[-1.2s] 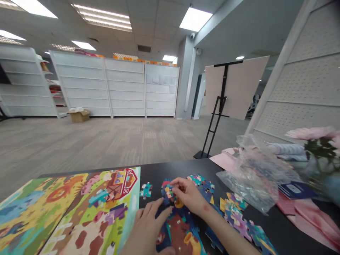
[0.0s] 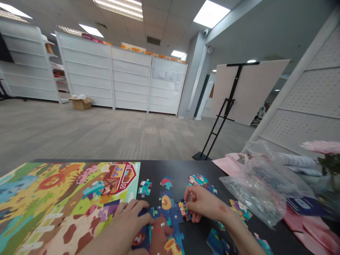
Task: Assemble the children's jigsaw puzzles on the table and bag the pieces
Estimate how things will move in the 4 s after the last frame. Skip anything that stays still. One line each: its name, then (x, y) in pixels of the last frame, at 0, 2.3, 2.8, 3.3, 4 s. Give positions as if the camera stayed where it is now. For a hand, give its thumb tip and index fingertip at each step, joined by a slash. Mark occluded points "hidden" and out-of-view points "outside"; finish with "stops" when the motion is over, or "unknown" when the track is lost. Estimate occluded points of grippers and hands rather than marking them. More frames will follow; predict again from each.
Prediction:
yellow and navy puzzle piece: hidden (189, 194) (206, 201) stops
teal puzzle piece with yellow leaf: hidden hidden (192, 194) (189, 193) (183, 212)
left hand: (149, 253)/(156, 225) (146, 240)/(154, 227) unknown
right hand: (188, 209)/(185, 202) (190, 201)/(185, 192) (216, 186)/(206, 182) (198, 197)/(186, 188) (180, 206)/(182, 204)

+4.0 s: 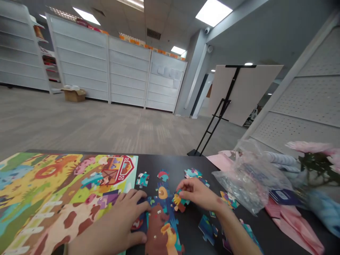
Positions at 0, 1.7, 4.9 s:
teal puzzle piece with yellow leaf: (179, 200) outside outside
pink and purple puzzle piece: hidden (224, 213) (252, 219)
left hand: (142, 241)/(153, 215) (146, 233)/(151, 215) outside
right hand: (177, 195)/(178, 194) outside (249, 222)/(241, 205)

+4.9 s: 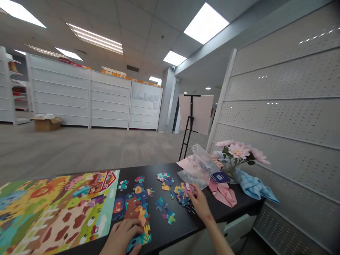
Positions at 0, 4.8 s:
pink and purple puzzle piece: (188, 188) (178, 201)
right hand: (189, 191)/(189, 185) (164, 177)/(161, 173)

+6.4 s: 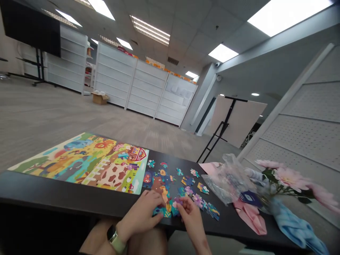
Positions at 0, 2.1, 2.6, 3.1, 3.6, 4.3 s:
green and yellow leafy puzzle piece: (187, 198) (187, 198) (187, 204) (189, 206) (191, 205) (191, 203)
right hand: (177, 203)/(178, 202) (190, 203)/(190, 197) (187, 203)/(188, 199) (192, 200)/(189, 198) (195, 200)/(193, 200) (194, 201)/(195, 204)

